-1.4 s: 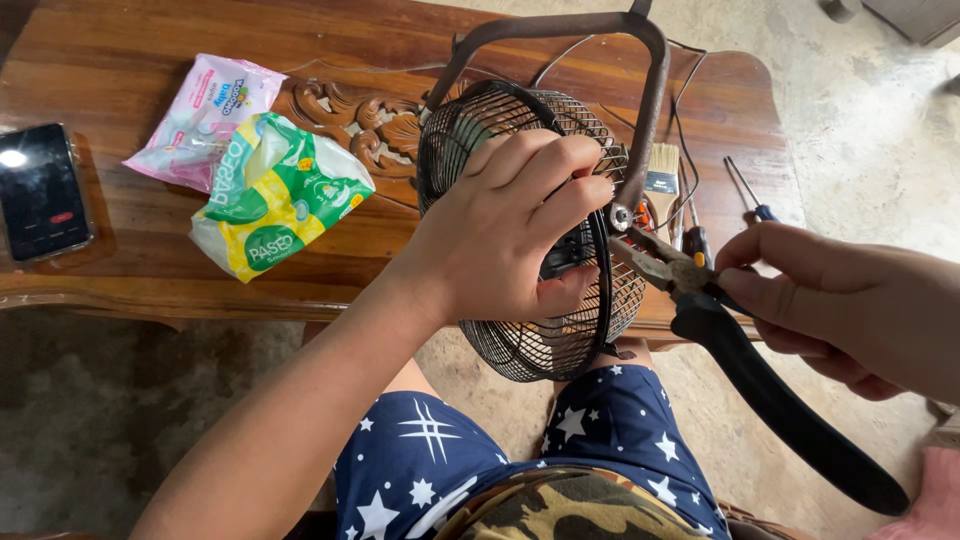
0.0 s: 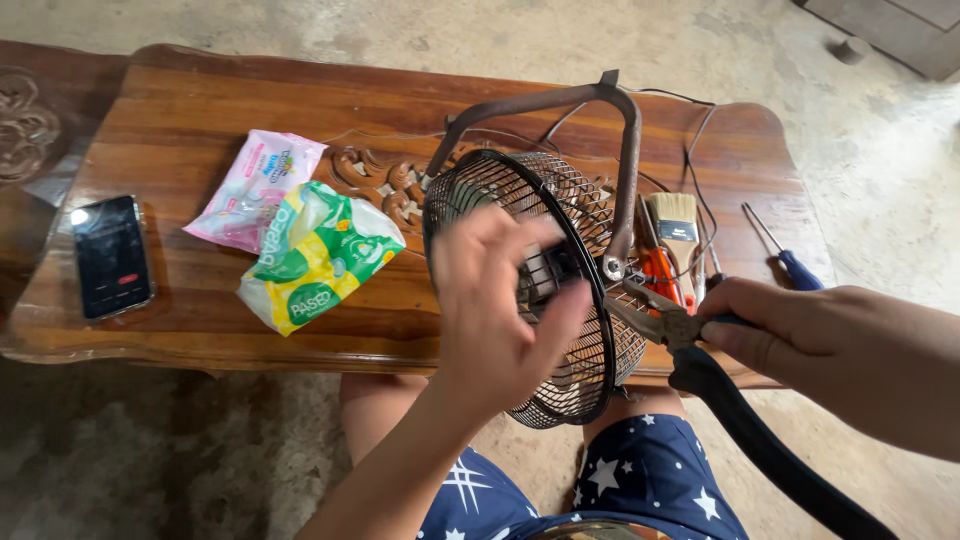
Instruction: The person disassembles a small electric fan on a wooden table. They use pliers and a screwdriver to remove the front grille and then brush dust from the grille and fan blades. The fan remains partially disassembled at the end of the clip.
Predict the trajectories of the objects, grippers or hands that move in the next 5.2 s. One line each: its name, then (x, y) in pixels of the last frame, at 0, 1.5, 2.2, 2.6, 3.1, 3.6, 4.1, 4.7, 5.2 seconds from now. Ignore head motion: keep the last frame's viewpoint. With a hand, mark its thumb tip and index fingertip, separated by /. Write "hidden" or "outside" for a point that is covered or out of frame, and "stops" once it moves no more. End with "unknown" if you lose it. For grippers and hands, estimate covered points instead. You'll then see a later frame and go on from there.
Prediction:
small black wire fan with brown stand: (540, 285) (485, 301) (488, 291) (497, 292) (492, 286) (495, 280) (519, 298) (507, 304) (502, 304)
pliers with dark teal handles: (702, 357) (515, 214) (772, 245) (737, 254) (750, 271) stops
slim clear-handled screwdriver: (701, 270) (701, 270) (701, 270) (701, 270) (701, 270) (701, 270) (727, 296) (512, 211) (503, 226)
left hand: (586, 289)/(553, 222) (469, 234)/(415, 178) (476, 225)/(437, 169) (483, 218)/(444, 166) (470, 212)/(435, 163) (462, 202)/(427, 154) (494, 223)/(447, 168) (484, 230)/(431, 173) (483, 228)/(424, 171)
right hand: (702, 329)/(702, 340) (516, 155)/(617, 143) (752, 237)/(752, 243) (717, 242)/(714, 244) (746, 246)/(755, 238) (681, 301)/(689, 295) (750, 325)/(757, 310) (546, 238)/(539, 209) (531, 256)/(524, 222)

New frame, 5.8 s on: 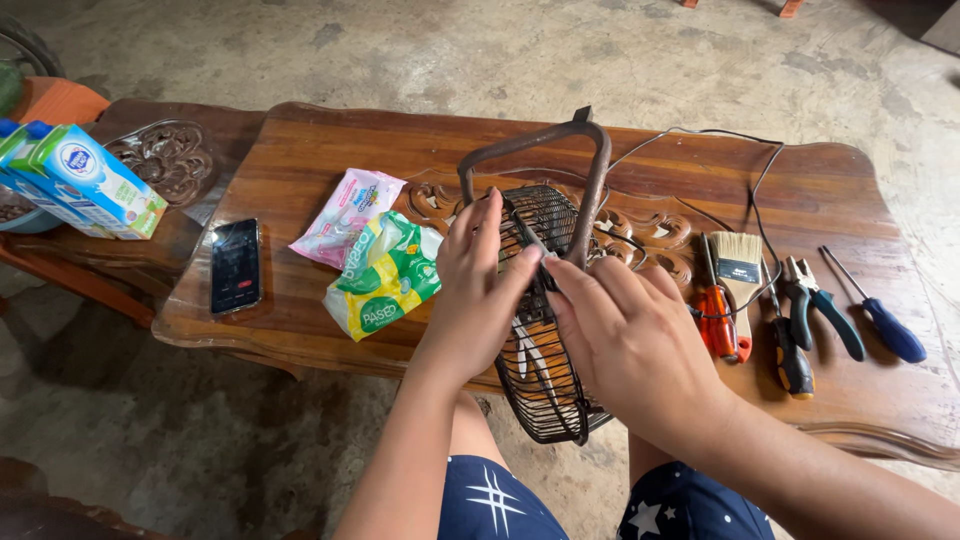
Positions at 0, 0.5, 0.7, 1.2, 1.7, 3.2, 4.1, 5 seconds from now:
small black wire fan with brown stand: (546, 312) (564, 311) (565, 317) (590, 314) (580, 323) (573, 329) (623, 377) (630, 365)
slim clear-handled screwdriver: (543, 255) (565, 244) (570, 269) (633, 269) (589, 271) (566, 327) (629, 431) (643, 406)
left hand: (535, 252)/(490, 197) (571, 272)/(508, 196) (544, 257)/(512, 200) (576, 262)/(550, 207) (574, 273)/(564, 222) (557, 337)/(530, 268) (597, 421)/(549, 318) (604, 396)/(578, 328)
right hand: (557, 302)/(550, 255) (600, 290)/(569, 240) (599, 288)/(588, 251) (645, 291)/(618, 252) (638, 355)/(616, 269) (636, 419)/(588, 326) (642, 458)/(654, 432) (666, 448)/(666, 405)

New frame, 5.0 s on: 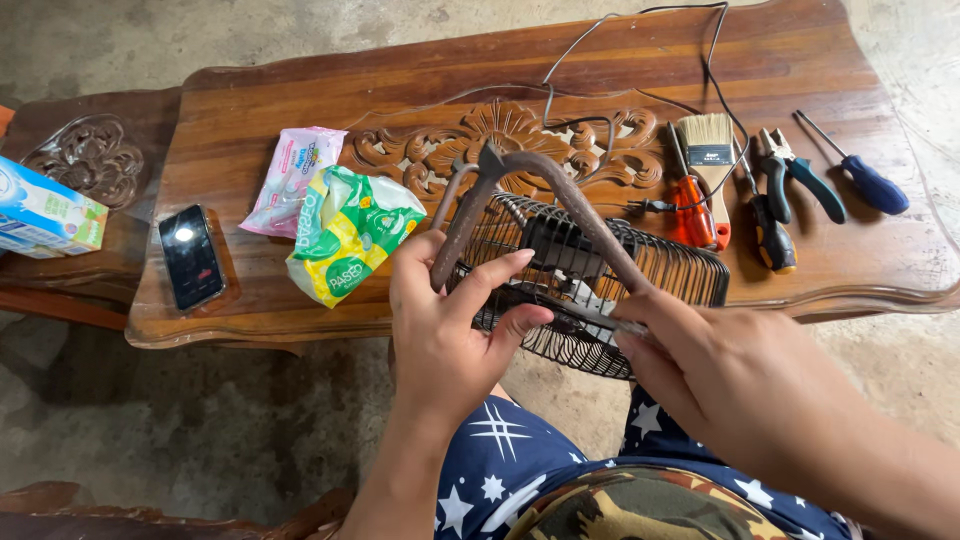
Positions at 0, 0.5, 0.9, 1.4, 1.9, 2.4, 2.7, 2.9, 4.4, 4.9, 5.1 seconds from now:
small black wire fan with brown stand: (578, 282) (577, 285) (578, 282) (569, 274) (558, 246) (569, 212) (564, 210) (573, 208) (568, 199) (562, 195) (561, 190)
slim clear-handled screwdriver: (603, 321) (619, 343) (619, 338) (603, 308) (610, 296) (620, 198) (623, 191) (626, 196) (616, 201) (599, 181) (600, 176)
left hand: (556, 319)/(519, 255) (557, 326)/(518, 252) (556, 327)/(513, 252) (558, 309)/(510, 253) (570, 293)/(515, 241) (562, 212)/(485, 160) (597, 300)/(527, 128) (597, 301)/(538, 129) (549, 204)/(533, 203) (588, 231)/(523, 176) (592, 219)/(528, 168)
right hand: (630, 358)/(627, 315) (627, 370)/(625, 333) (635, 366)/(628, 328) (620, 330)/(619, 297) (619, 316)/(624, 286) (627, 221)/(630, 199) (613, 211)/(631, 186) (625, 213)/(644, 188) (609, 217)/(631, 202) (598, 189)/(614, 190) (603, 183)/(620, 188)

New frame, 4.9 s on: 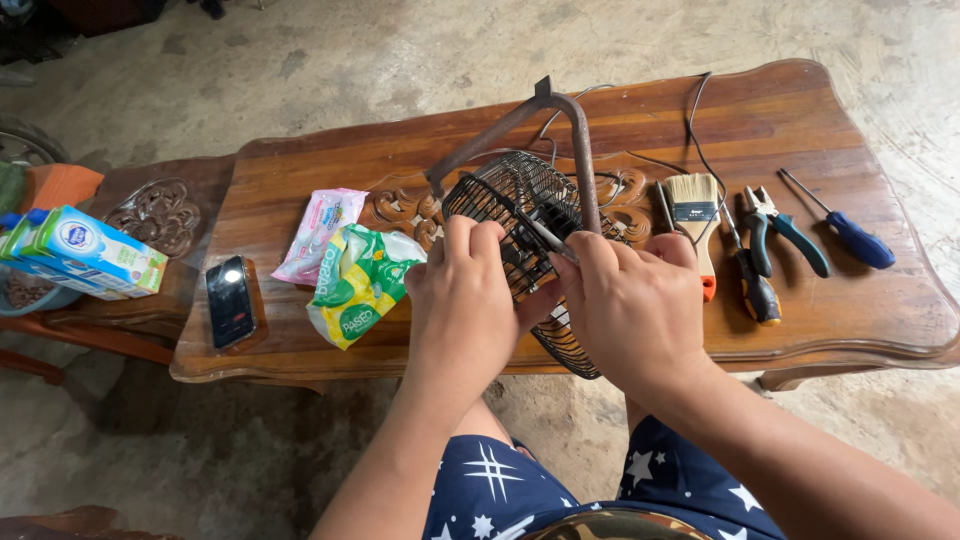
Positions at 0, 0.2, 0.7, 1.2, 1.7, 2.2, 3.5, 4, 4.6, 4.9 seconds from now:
small black wire fan with brown stand: (533, 255) (530, 251) (533, 256) (540, 256) (534, 258) (551, 271) (521, 266) (474, 263) (491, 263) (491, 257)
slim clear-handled screwdriver: (558, 246) (560, 241) (560, 238) (558, 241) (553, 237) (630, 225) (598, 143) (613, 169) (649, 172) (693, 201)
left hand: (557, 287)/(498, 238) (559, 278)/(500, 233) (538, 257)/(502, 239) (507, 235)/(485, 225) (535, 273)/(484, 241) (528, 287)/(486, 242) (485, 235)/(476, 215) (440, 230)/(441, 213) (478, 217)/(471, 215) (473, 218)/(456, 232)
right hand: (556, 253)/(572, 254) (562, 247)/(579, 251) (571, 259)/(574, 236) (571, 258)/(574, 239) (574, 258)/(584, 249) (666, 277)/(687, 245) (541, 180)/(563, 155) (589, 214)/(585, 185) (659, 177)/(666, 163) (701, 210)/(696, 196)

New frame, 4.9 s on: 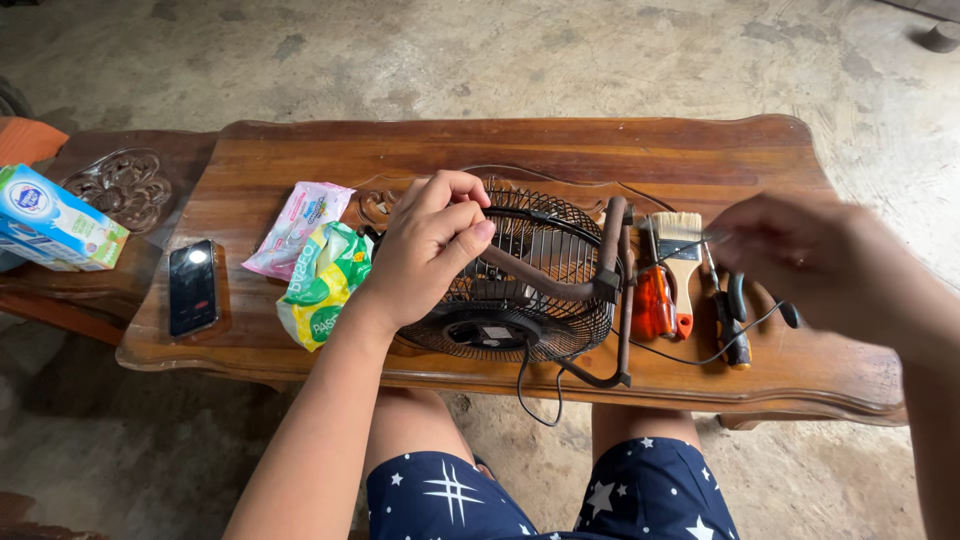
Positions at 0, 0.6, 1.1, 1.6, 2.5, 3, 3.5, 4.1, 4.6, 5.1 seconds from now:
small black wire fan with brown stand: (502, 270) (503, 274) (482, 272) (483, 276) (479, 272) (468, 271) (470, 267) (452, 270) (443, 272) (462, 261)
slim clear-handled screwdriver: (711, 240) (695, 197) (708, 253) (615, 260) (597, 255) (588, 252) (584, 253) (515, 250) (516, 247) (580, 227)
left hand: (490, 228)/(469, 239) (522, 303)/(506, 223) (561, 319)/(508, 240) (544, 319)/(501, 255) (532, 326)/(487, 264) (536, 283)/(480, 263) (549, 286)/(494, 257) (461, 241)/(387, 189) (459, 242)/(368, 193) (432, 188)/(379, 192)
right hand: (718, 250)/(713, 235) (705, 209)/(686, 208) (717, 271)/(716, 258) (612, 267)/(614, 243) (596, 263)/(601, 253) (582, 255)/(584, 239) (585, 263)/(587, 245) (532, 268)/(543, 259) (531, 265)/(544, 256) (595, 247)/(603, 227)

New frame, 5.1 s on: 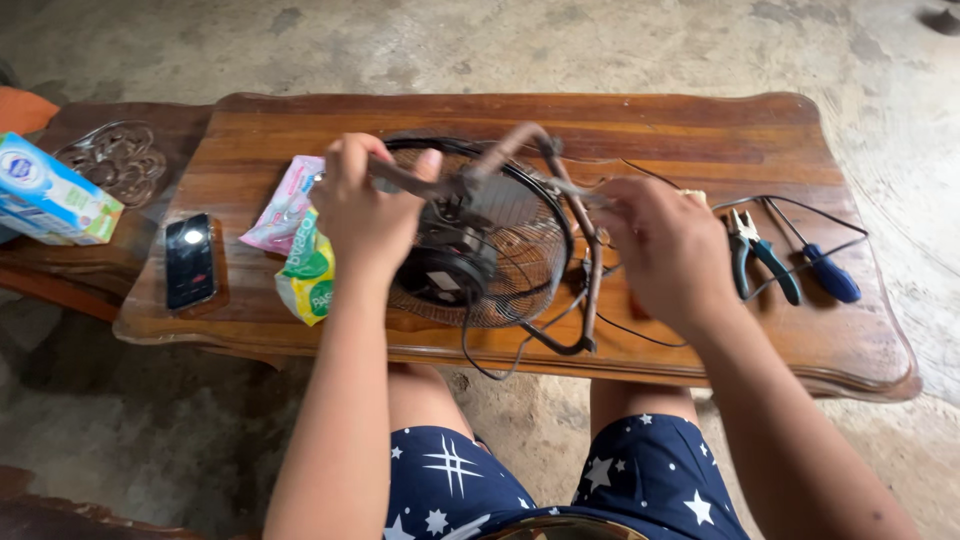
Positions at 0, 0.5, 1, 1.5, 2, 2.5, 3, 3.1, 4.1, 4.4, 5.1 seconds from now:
small black wire fan with brown stand: (468, 233) (483, 223) (492, 211) (479, 218) (425, 222) (433, 244) (453, 233) (462, 226) (450, 234) (443, 239) (446, 257)
slim clear-handled screwdriver: (588, 197) (613, 252) (595, 228) (590, 238) (611, 266) (605, 235) (622, 212) (619, 208) (631, 221) (627, 223) (645, 246)
left hand: (437, 158)/(384, 161) (457, 134)/(402, 135) (476, 125)/(422, 117) (450, 136)/(399, 131) (333, 166)/(304, 166) (304, 252)/(290, 255) (471, 308)/(448, 213) (509, 285)/(494, 190) (453, 105)/(404, 124) (408, 137)/(402, 124) (426, 155)/(420, 173)
right hand: (603, 217)/(611, 196) (610, 272)/(620, 276) (587, 252)/(591, 244) (583, 251)/(586, 236) (602, 265)/(576, 278) (577, 251)/(571, 261) (595, 224)/(594, 241) (593, 223)/(592, 242) (652, 231)/(649, 218) (642, 234)/(640, 226) (652, 281)/(698, 261)

